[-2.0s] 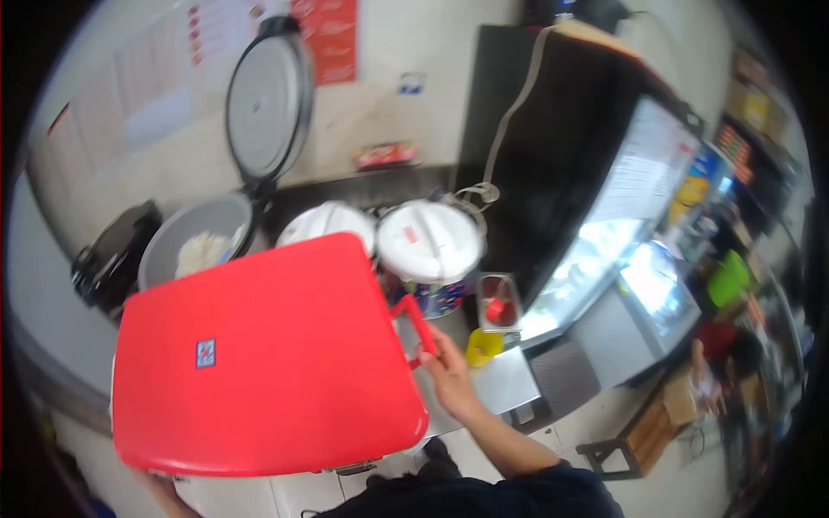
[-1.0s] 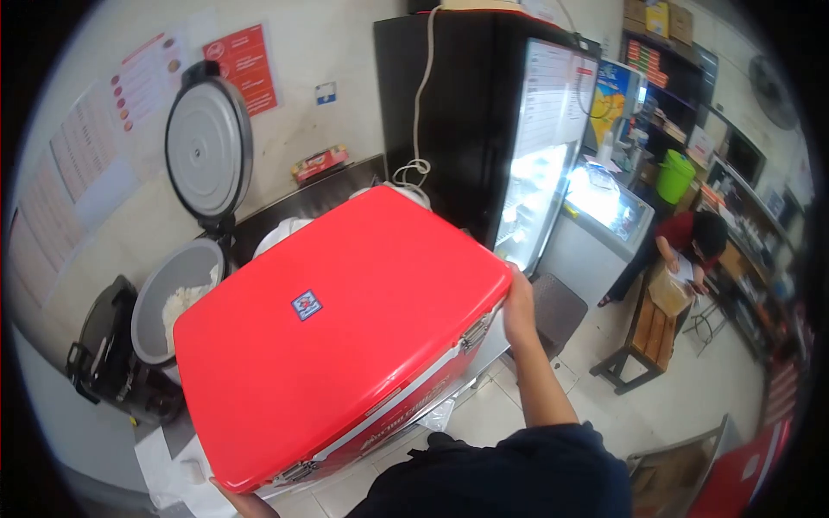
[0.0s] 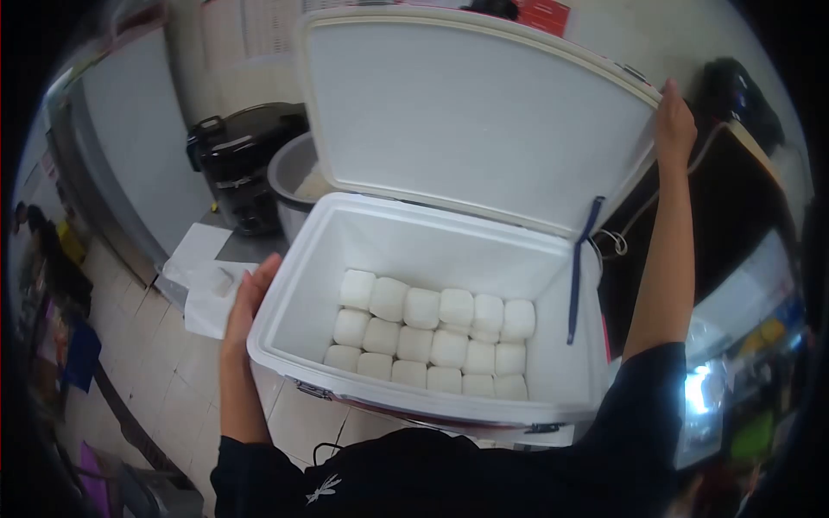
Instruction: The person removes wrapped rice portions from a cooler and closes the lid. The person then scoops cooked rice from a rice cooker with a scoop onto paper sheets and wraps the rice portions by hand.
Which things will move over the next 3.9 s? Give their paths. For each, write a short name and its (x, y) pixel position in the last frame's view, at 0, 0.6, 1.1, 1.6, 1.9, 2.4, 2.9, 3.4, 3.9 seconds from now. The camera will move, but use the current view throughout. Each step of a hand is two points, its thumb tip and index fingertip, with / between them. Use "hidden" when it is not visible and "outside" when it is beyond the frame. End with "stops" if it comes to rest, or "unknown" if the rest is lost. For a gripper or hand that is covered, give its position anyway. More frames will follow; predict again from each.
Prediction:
red cooler box with hinged lid: (434, 278) (416, 271) (386, 276) stops
paper-wrapped rice portion: (218, 280) (218, 280) (218, 280) (218, 280) (218, 280) (218, 280) (253, 292) (277, 310) (277, 310)
stack of white paper sheets: (218, 298) (218, 298) (216, 296) (230, 295) (230, 295) (231, 295) (240, 304) (243, 293) (236, 249)
crumpled white tissue: hidden (255, 301) (255, 301) (260, 290) (274, 250) (289, 239) stops
left hand: (245, 265)/(275, 251) (239, 269)/(271, 261) (212, 305)/(205, 287) (229, 309)/(224, 286) unknown
right hand: (671, 88)/(668, 91) (615, 102)/(608, 100) (204, 114)/(214, 100) (266, 312)/(267, 306) (274, 269)/(276, 266) (286, 262)/(295, 256) (246, 307)/(255, 287) (263, 158)/(268, 160) (354, 210)/(366, 213)

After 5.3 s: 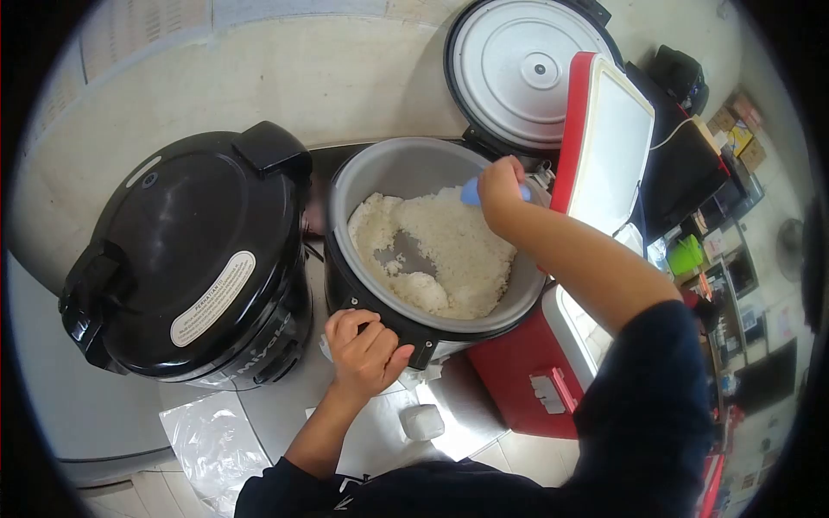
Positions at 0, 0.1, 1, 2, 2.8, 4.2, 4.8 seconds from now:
blue plastic rice scoop: (482, 193) (482, 209) (404, 242) (406, 286) (408, 272) (373, 436) (370, 443)
left hand: (409, 340)/(385, 348) (405, 337)/(384, 349) (404, 335)/(381, 349) (391, 343)/(371, 352) (389, 345)/(374, 345) (396, 502)/(418, 491) (370, 503)/(375, 493)
right hand: (499, 204)/(497, 198) (502, 215)/(502, 209) (426, 243)/(432, 235) (425, 289)/(438, 288) (447, 285)/(459, 283) (404, 463)/(399, 473) (384, 477)/(398, 460)

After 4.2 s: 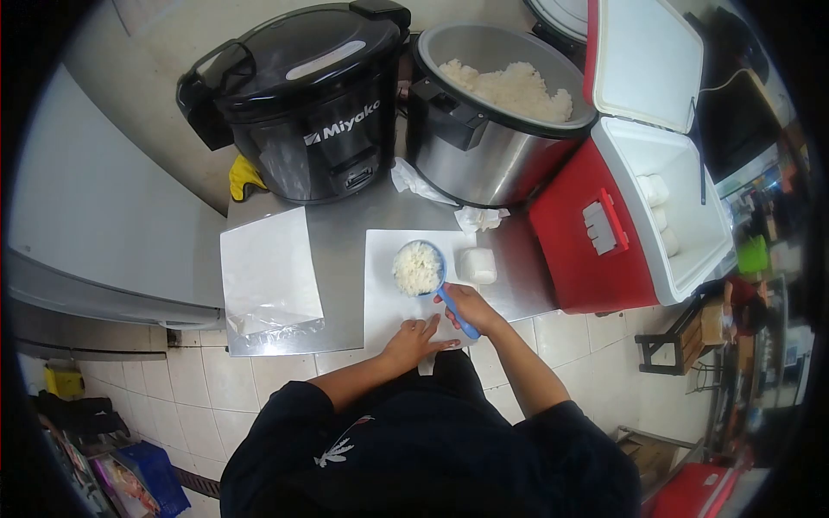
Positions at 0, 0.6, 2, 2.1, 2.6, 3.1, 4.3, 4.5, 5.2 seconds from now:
blue plastic rice scoop: (424, 275) (418, 291) (462, 93) (499, 45) (478, 93) stops
paper-wrapped rice portion: (475, 265) (475, 265) (475, 265) (475, 265) (481, 266) (504, 266) stops
left hand: (426, 346)/(453, 337) (399, 341)/(408, 330) (399, 333)/(410, 314) (398, 333)/(409, 318) (399, 318)/(415, 311) (395, 324)/(399, 321) (416, 268)/(418, 250) (415, 266)/(415, 259) (407, 308)/(414, 291)
right hand: (448, 282)/(440, 301) (423, 307)/(442, 295) (492, 146)/(506, 116) (504, 92)/(519, 69) (465, 245)/(469, 220) (421, 335)/(417, 306) (415, 336)/(408, 307) (419, 328)/(410, 300) (451, 292)/(455, 268)

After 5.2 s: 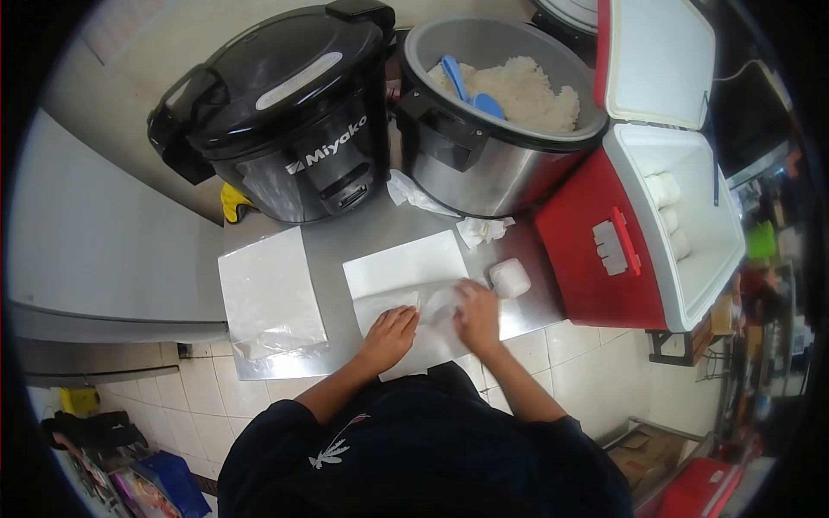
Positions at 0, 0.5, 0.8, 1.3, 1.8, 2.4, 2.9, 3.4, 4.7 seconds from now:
blue plastic rice scoop: (474, 96) (474, 96) (474, 96) (474, 96) (474, 96) (474, 96) (474, 96) (458, 77) (497, 95)
white wrapping paper with rice portion: (421, 308) (412, 304) (412, 295) (414, 294) (420, 285) (457, 287) (464, 283) stops
stack of white paper sheets: (412, 298) (412, 298) (412, 298) (412, 298) (412, 298) (411, 295) (411, 281) stops
left hand: (410, 333)/(416, 316) (387, 326)/(386, 317) (387, 303)/(380, 299) (393, 304)/(390, 293) (418, 280)/(408, 280) (423, 328)/(432, 299) (415, 244)/(417, 230) (398, 133)/(402, 123) (431, 117)/(405, 84)
right hand: (454, 314)/(458, 290) (446, 307)/(441, 301) (436, 283)/(439, 267) (438, 306)/(433, 279) (430, 307)/(438, 271) (458, 289)/(464, 268) (472, 63)/(473, 63) (481, 65)/(480, 61) (530, 107)/(539, 112)

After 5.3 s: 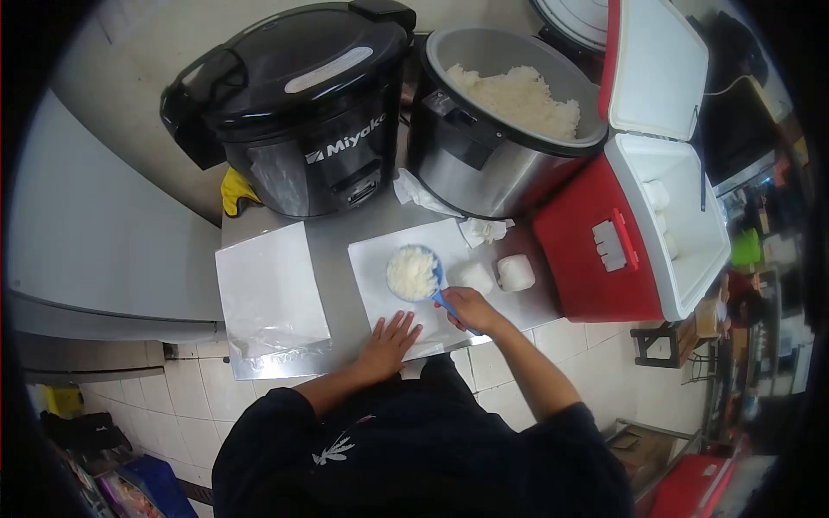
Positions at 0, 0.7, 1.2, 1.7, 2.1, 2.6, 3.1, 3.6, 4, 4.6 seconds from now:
blue plastic rice scoop: (420, 277) (419, 286) (490, 122) (502, 114) stops
white wrapping paper with rice portion: (471, 280) (471, 280) (471, 280) (468, 273) (487, 267) (492, 273) stops
white wrapping paper with rice portion: (412, 290) (413, 287) (419, 285) (424, 283) (424, 285) (423, 288) (421, 287) (416, 314) (412, 322) (415, 315)
left hand: (407, 362)/(416, 327) (396, 349)/(406, 330) (398, 332)/(405, 322) (409, 322)/(411, 316) (411, 321)/(418, 309) (414, 324)/(417, 312) (434, 325)/(432, 319) (410, 364)/(415, 358) (383, 355)/(384, 352) (384, 299)/(379, 295)
right hand: (448, 293)/(444, 303) (415, 305)/(441, 291) (498, 178)/(522, 154) (450, 256)/(453, 237) (479, 283)/(483, 255) (436, 343)/(434, 332) (451, 342)/(452, 330) (465, 305)/(467, 287) (448, 358)/(452, 349) (456, 320)/(464, 312)

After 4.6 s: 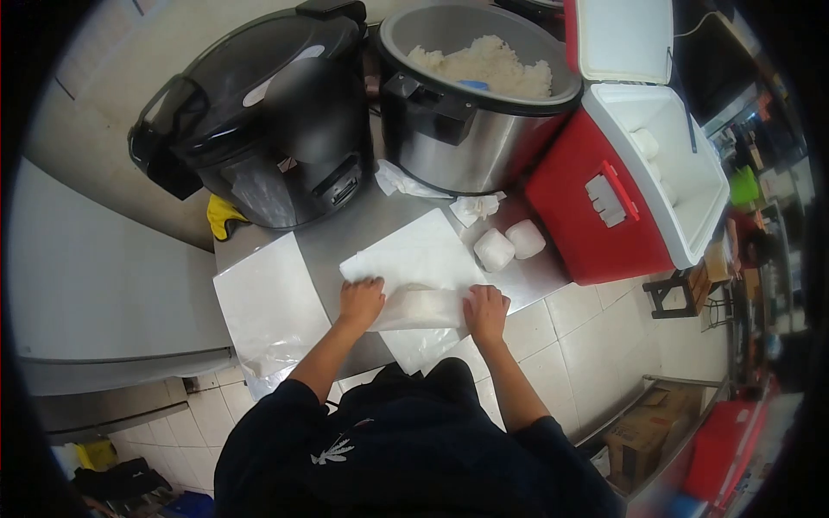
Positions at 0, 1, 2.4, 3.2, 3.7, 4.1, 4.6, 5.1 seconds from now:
blue plastic rice scoop: (473, 85) (473, 85) (473, 85) (473, 85) (473, 85) (464, 91) (507, 81) (457, 108)
white wrapping paper with rice portion: (418, 306) (429, 294) (420, 294) (448, 261) (450, 250) stops
left hand: (385, 294)/(380, 291) (418, 321)/(424, 307) (401, 307)/(399, 291) (430, 309)/(425, 283) (417, 243)/(416, 228) (424, 117)/(417, 109) (432, 124)/(391, 108) (463, 147)/(372, 108)
right hand: (462, 303)/(469, 293) (471, 303)/(475, 275) (440, 311)/(442, 278) (447, 258)/(459, 245) (494, 69)/(501, 70) (469, 112)/(485, 112) (533, 77)/(533, 72) (477, 118)/(496, 123)

